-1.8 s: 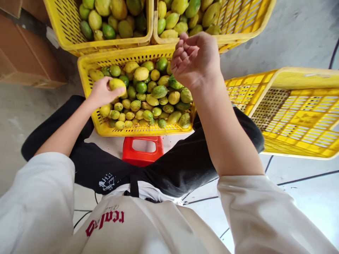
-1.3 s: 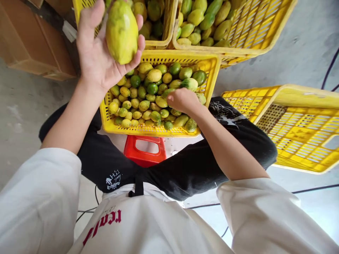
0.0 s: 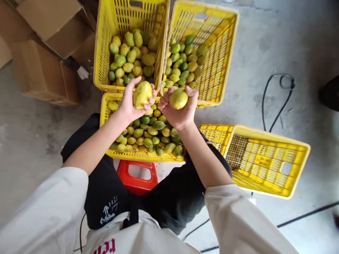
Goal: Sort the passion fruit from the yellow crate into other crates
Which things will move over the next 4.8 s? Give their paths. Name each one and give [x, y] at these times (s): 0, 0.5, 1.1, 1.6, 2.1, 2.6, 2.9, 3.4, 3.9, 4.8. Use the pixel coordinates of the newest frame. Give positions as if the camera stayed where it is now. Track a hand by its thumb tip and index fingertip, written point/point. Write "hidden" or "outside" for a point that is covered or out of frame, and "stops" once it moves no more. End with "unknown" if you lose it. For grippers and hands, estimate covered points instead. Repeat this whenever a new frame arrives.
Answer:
large yellow fruit: [142, 95] [158, 96] [144, 112] [147, 99] [141, 106] [144, 116] [134, 109] [146, 112] [142, 111] [140, 108]
small yellow-green fruit: [179, 98] [184, 102] [170, 111] [169, 108] [165, 112] [160, 116] [160, 104] [164, 113] [162, 114] [159, 113]
left hand: [142, 78]/[152, 83] [152, 73]/[167, 77] [151, 103]/[151, 105] [156, 85]/[156, 92] [139, 93]/[144, 97] [152, 114]/[151, 110] [141, 99]/[140, 100] [149, 104]/[152, 105] [142, 98]/[147, 100] [150, 101]/[149, 102]
right hand: [179, 81]/[173, 92] [194, 82]/[185, 90] [164, 107]/[165, 102] [165, 98]/[169, 98] [165, 101]/[166, 103] [154, 108]/[156, 108] [163, 97]/[161, 97] [158, 102]/[161, 104] [157, 105]/[158, 104] [150, 104]/[154, 106]

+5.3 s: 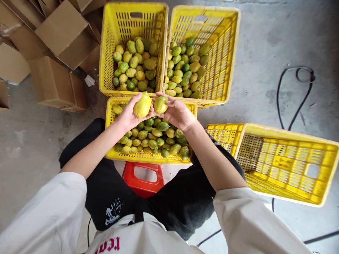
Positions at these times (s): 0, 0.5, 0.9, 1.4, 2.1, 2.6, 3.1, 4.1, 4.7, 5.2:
large yellow fruit: [142, 105] [143, 106] [145, 111] [140, 98] [146, 104] [147, 108] [149, 104] [143, 106] [144, 99] [145, 103]
small yellow-green fruit: [160, 104] [161, 106] [159, 108] [164, 102] [169, 103] [172, 107] [176, 100] [174, 104] [178, 101] [171, 100]
left hand: [143, 93]/[148, 96] [138, 98]/[146, 97] [149, 104]/[151, 100] [133, 91]/[141, 90] [139, 92]/[151, 94] [150, 99]/[153, 101] [148, 95]/[151, 95] [147, 96]/[151, 96] [140, 88]/[147, 92] [136, 89]/[148, 93]
right hand: [161, 97]/[160, 95] [161, 93]/[160, 98] [155, 103]/[156, 102] [169, 91]/[164, 91] [176, 88]/[165, 93] [171, 89]/[171, 96] [176, 87]/[174, 90] [167, 94]/[169, 95] [177, 87]/[174, 88] [177, 88]/[173, 87]

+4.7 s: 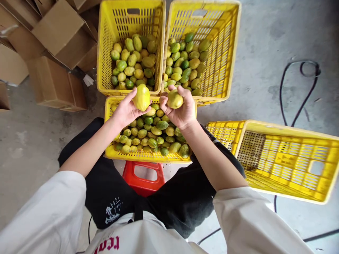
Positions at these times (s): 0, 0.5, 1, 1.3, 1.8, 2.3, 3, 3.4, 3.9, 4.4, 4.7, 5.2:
large yellow fruit: [141, 97] [142, 101] [138, 106] [137, 100] [142, 103] [146, 95] [143, 90] [143, 83] [149, 88] [145, 82] [147, 87] [147, 80]
small yellow-green fruit: [175, 99] [167, 98] [169, 107] [169, 103] [171, 102] [170, 95] [171, 92] [166, 85] [172, 98] [177, 88] [173, 88] [178, 82]
left hand: [137, 86]/[144, 90] [132, 88]/[145, 92] [141, 91]/[144, 94] [129, 89]/[138, 88] [144, 87]/[149, 90] [138, 87]/[150, 84] [135, 79]/[147, 77] [141, 73]/[147, 75] [139, 76]/[153, 72] [139, 73]/[150, 77] [143, 75]/[153, 72] [139, 72]/[151, 68]
right hand: [174, 85]/[171, 86] [173, 85]/[169, 85] [161, 92]/[165, 96] [165, 91]/[167, 94] [168, 88]/[167, 93] [178, 84]/[171, 83] [172, 74]/[171, 81] [172, 76]/[169, 83] [172, 81]/[170, 85] [179, 73]/[171, 79] [178, 68]/[170, 80] [188, 66]/[176, 71]

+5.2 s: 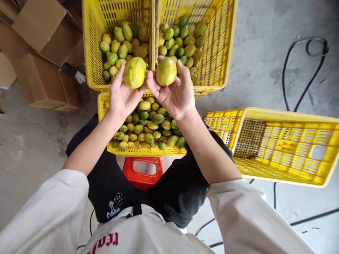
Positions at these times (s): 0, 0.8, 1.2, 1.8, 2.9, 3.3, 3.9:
large yellow fruit: [135, 72] [136, 76] [141, 82] [138, 80] [135, 87] [140, 90] [131, 134]
small yellow-green fruit: [166, 71] [168, 69] [166, 77] [157, 81] [163, 87] [163, 90] [159, 131]
left hand: [125, 64]/[137, 58] [125, 66]/[135, 56] [135, 67]/[146, 65] [136, 70]/[140, 71] [135, 75]/[139, 75] [133, 82]/[141, 78] [133, 127]/[133, 124]
right hand: [174, 51]/[164, 59] [173, 62]/[166, 63] [171, 65]/[170, 63] [159, 73]/[159, 71] [162, 81]/[166, 80] [167, 78]/[168, 79] [154, 130]/[157, 120]

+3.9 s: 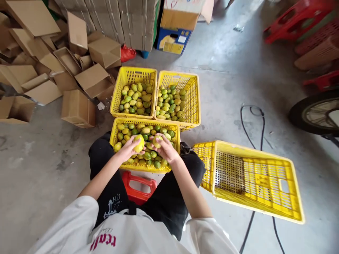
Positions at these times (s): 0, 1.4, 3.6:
large yellow fruit: [138, 143] [134, 151] hidden
small yellow-green fruit: [157, 141] [156, 151] hidden
left hand: [141, 138]/[141, 137] [133, 145]/[137, 144] [149, 151]/[148, 151]
right hand: [155, 139]/[157, 135] [159, 151]/[159, 146] [190, 140]/[194, 138]

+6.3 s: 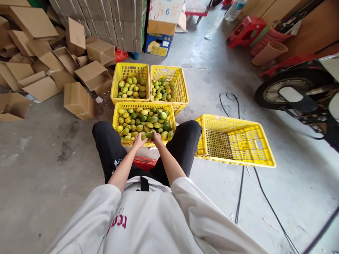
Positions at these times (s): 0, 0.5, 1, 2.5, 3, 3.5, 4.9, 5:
smooth yellow-green fruit: [143, 136] [138, 137] [141, 132] [130, 140] [132, 140] [132, 141] [135, 144] [134, 143]
bumpy pale green fruit: hidden [153, 136] [157, 126] [158, 143] [156, 141] [160, 141] stops
left hand: [146, 139]/[144, 136] [140, 132]/[140, 134] [140, 128]/[141, 129] [128, 136]/[131, 136] [127, 138]/[132, 131] [127, 135]/[133, 133] [136, 138]/[137, 139] [133, 136]/[136, 137]

